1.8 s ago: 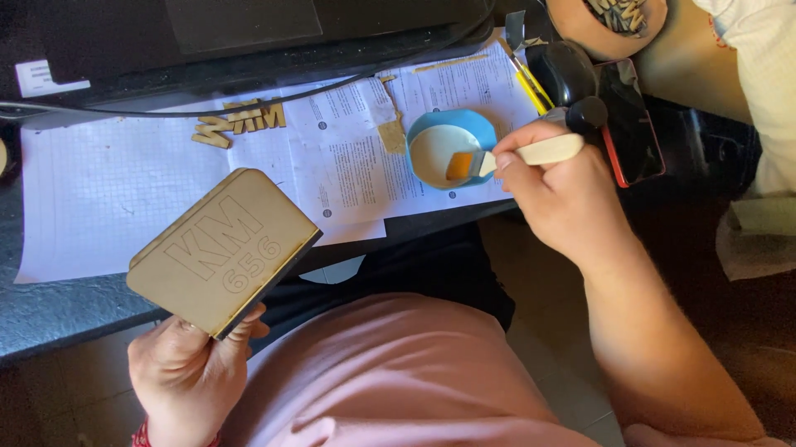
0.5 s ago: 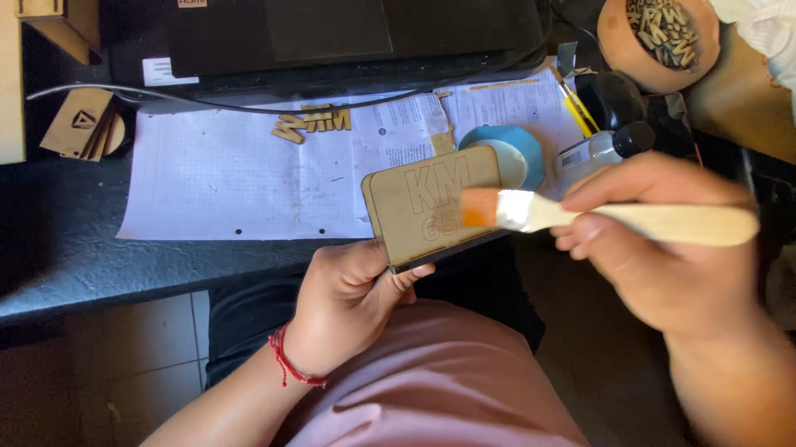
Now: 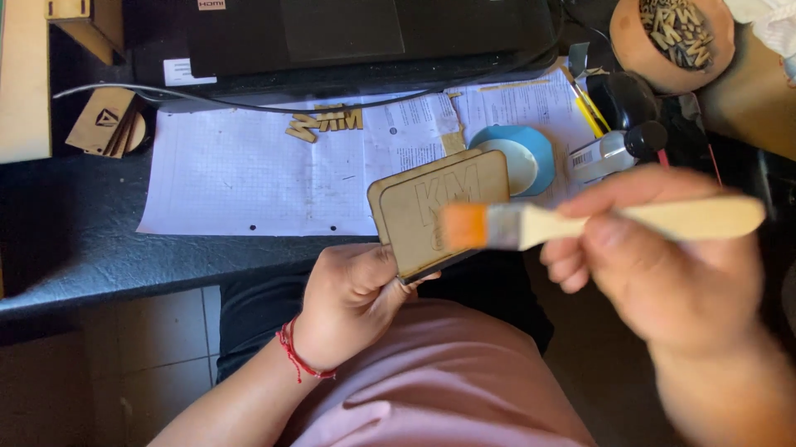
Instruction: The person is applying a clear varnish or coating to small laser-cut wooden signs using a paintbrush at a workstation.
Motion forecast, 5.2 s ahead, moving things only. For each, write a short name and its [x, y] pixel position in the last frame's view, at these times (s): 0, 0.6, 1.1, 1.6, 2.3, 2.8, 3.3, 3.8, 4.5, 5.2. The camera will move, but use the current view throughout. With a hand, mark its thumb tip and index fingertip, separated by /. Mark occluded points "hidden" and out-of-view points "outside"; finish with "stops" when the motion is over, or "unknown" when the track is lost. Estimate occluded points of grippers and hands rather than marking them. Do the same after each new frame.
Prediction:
wooden holder engraved KM 656: [442, 211] [436, 214] [445, 214] [447, 216] [454, 219] [456, 220] [450, 219] [437, 220] [426, 226] [438, 222]
flat paintbrush with orange bristles: [599, 222] [573, 241] [557, 254] [545, 252] [550, 256] [559, 252] [583, 246] [577, 250] [641, 239] [547, 287]
left hand: [419, 272]/[433, 273] [415, 269]/[414, 269] [417, 272]/[425, 257] [419, 271]/[429, 256] [422, 274]/[432, 263] [427, 275]/[437, 257] [415, 274]/[425, 268] [411, 273]/[403, 276] [398, 276]/[414, 290] [402, 281]/[422, 276]
right hand: [586, 224]/[561, 214] [563, 246]/[541, 231] [552, 256]/[529, 242] [545, 257]/[523, 241] [556, 263]/[530, 246] [568, 257]/[542, 241] [587, 255]/[565, 240] [579, 256]/[554, 243] [645, 248]/[613, 231] [547, 297]/[519, 281]

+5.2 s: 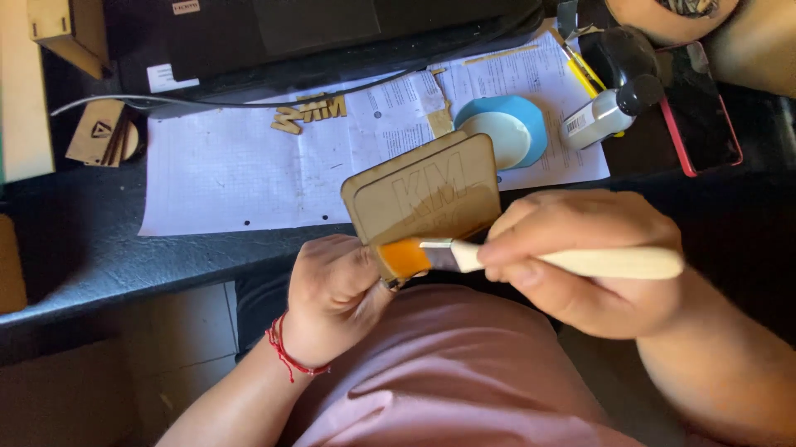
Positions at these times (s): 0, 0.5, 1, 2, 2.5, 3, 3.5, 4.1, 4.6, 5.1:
wooden holder engraved KM 656: [423, 202] [417, 208] [425, 225] [413, 237] [414, 236] [426, 216] [428, 213] [443, 225] [446, 211] [411, 196]
flat paintbrush with orange bristles: [525, 258] [651, 209] [652, 162] [651, 247] [662, 163] [591, 244] [569, 177] [566, 212] [594, 148] [700, 251]
left hand: [391, 264]/[410, 258] [403, 268]/[410, 255] [397, 288]/[416, 286] [390, 303]/[397, 302] [386, 307]/[397, 303] [396, 287]/[413, 292] [403, 272]/[416, 276] [408, 275]/[413, 268] [421, 269]/[431, 273] [380, 258]/[387, 267]
right hand: [525, 267]/[498, 254] [660, 221]/[620, 196] [649, 159]/[617, 150] [647, 245]/[605, 232] [641, 181]/[609, 164] [577, 236]/[554, 225] [562, 182]/[538, 175] [564, 200]/[535, 186] [577, 148]/[560, 143] [702, 264]/[705, 275]

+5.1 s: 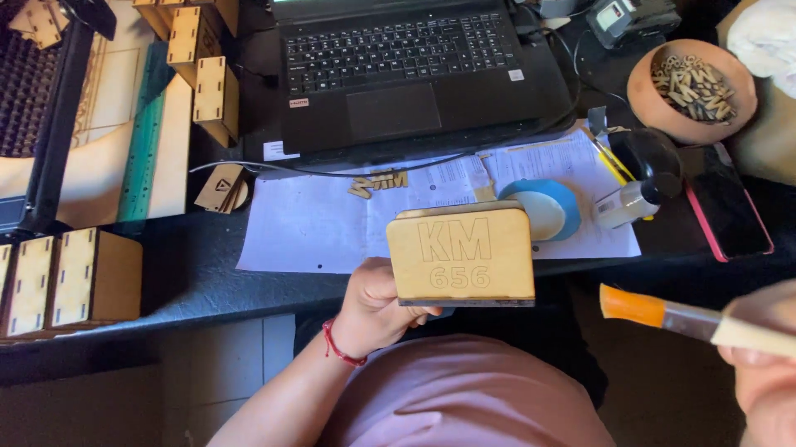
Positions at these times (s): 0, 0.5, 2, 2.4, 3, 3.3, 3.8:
wooden holder engraved KM 656: [461, 256] [477, 237] [461, 248] [444, 225] [454, 231] [464, 228] [471, 232]
flat paintbrush with orange bristles: [734, 333] [550, 285] [693, 226] [701, 314] [603, 303] [604, 324] [671, 283]
left hand: [433, 304]/[436, 314] [456, 295]/[465, 286] [427, 298]/[442, 310] [429, 283]/[431, 295] [435, 285]/[445, 282] [438, 287]/[442, 289] [444, 290]/[430, 300]
right hand: [737, 346]/[741, 358] [561, 281]/[547, 271] [723, 212]/[708, 209] [754, 348]/[704, 340] [600, 306]/[584, 287] [584, 317]/[579, 309] [660, 273]/[655, 255]

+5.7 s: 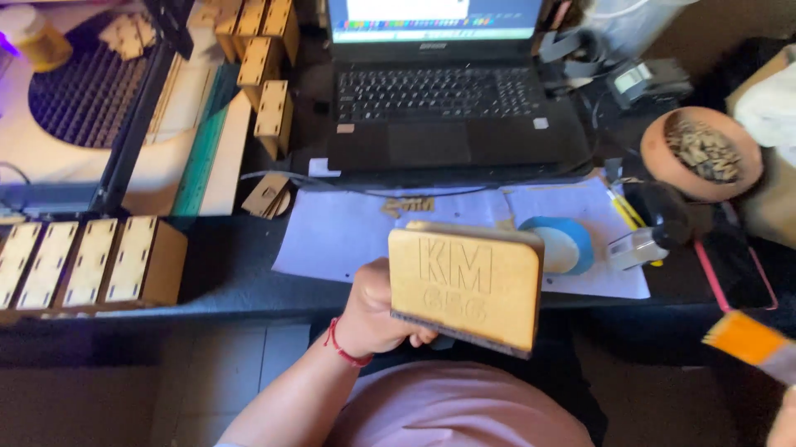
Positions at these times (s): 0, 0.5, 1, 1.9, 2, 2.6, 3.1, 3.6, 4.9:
wooden holder engraved KM 656: [465, 287] [465, 285] [481, 284] [512, 367] [504, 359] [491, 385] [493, 402] [494, 407] [497, 336]
flat paintbrush with orange bristles: hidden [748, 376] [741, 373] [534, 227] [543, 193] [527, 232] [529, 230] [505, 266] [652, 154]
left hand: [441, 333]/[430, 335] [435, 324]/[446, 313] [442, 323]/[445, 320] [444, 364]/[456, 378] [446, 371]/[450, 377] [435, 370]/[433, 374] [436, 385]/[438, 385] [433, 389]/[443, 381] [438, 343]/[443, 353]

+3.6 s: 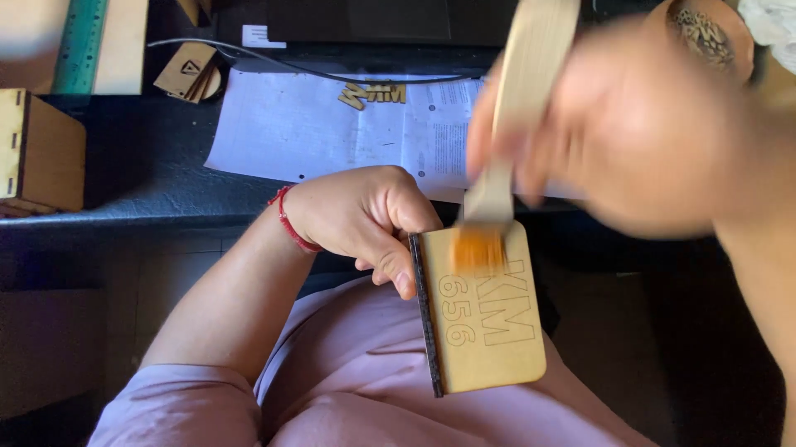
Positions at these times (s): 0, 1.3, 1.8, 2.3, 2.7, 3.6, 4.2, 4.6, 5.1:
wooden holder engraved KM 656: [479, 309] [485, 234] [420, 123] [404, 116] [404, 129] [344, 133] [343, 182] [367, 191] [441, 182]
flat paintbrush with orange bristles: [512, 137] [656, 40] [670, 126] [689, 236] [680, 250] [664, 218] [591, 125] [581, 132] [700, 157]
left hand: [411, 294]/[421, 285] [416, 244]/[421, 256] [385, 189]/[389, 188] [375, 178]/[376, 175] [367, 188]/[374, 174] [305, 173]/[314, 158] [302, 203]/[324, 264] [325, 217]/[346, 280] [401, 220]/[419, 240]
right hand: [505, 139]/[487, 167] [731, 58]/[700, 60] unknown

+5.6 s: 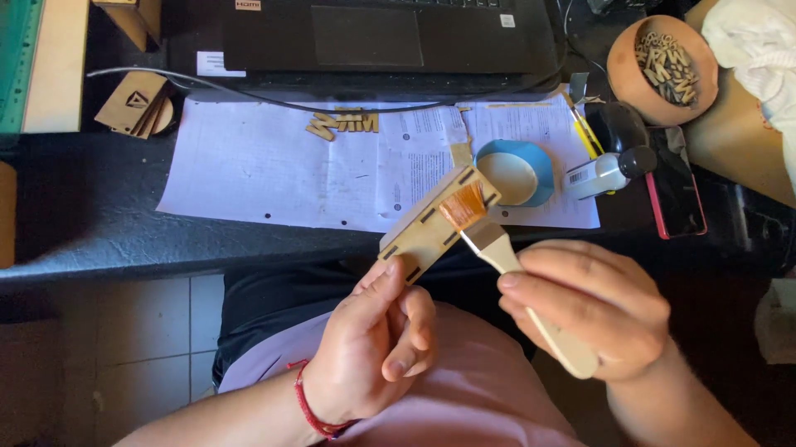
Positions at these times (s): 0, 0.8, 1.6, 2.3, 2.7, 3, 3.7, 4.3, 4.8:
wooden holder engraved KM 656: [438, 223] [425, 223] [419, 227] [424, 229] [427, 229] [429, 230] [438, 233] [434, 226] [445, 230]
flat paintbrush with orange bristles: [519, 279] [535, 269] [572, 281] [559, 330] [555, 346] [505, 344] [561, 322] [496, 379] [585, 319]
left hand: [399, 265]/[417, 271] [403, 273]/[428, 286] [406, 286]/[445, 259] [401, 283]/[442, 266] [400, 284]/[443, 269] [401, 284]/[435, 287] [409, 341]/[419, 300] [426, 366]/[455, 297] [398, 387]/[459, 257]
right hand: [508, 296]/[509, 282] [517, 281]/[517, 259] [548, 277]/[548, 261] [528, 316]/[530, 296] [526, 341]/[528, 316] [494, 343]/[496, 320] [534, 322]/[528, 304] [478, 390]/[474, 360] [559, 323]/[552, 303]

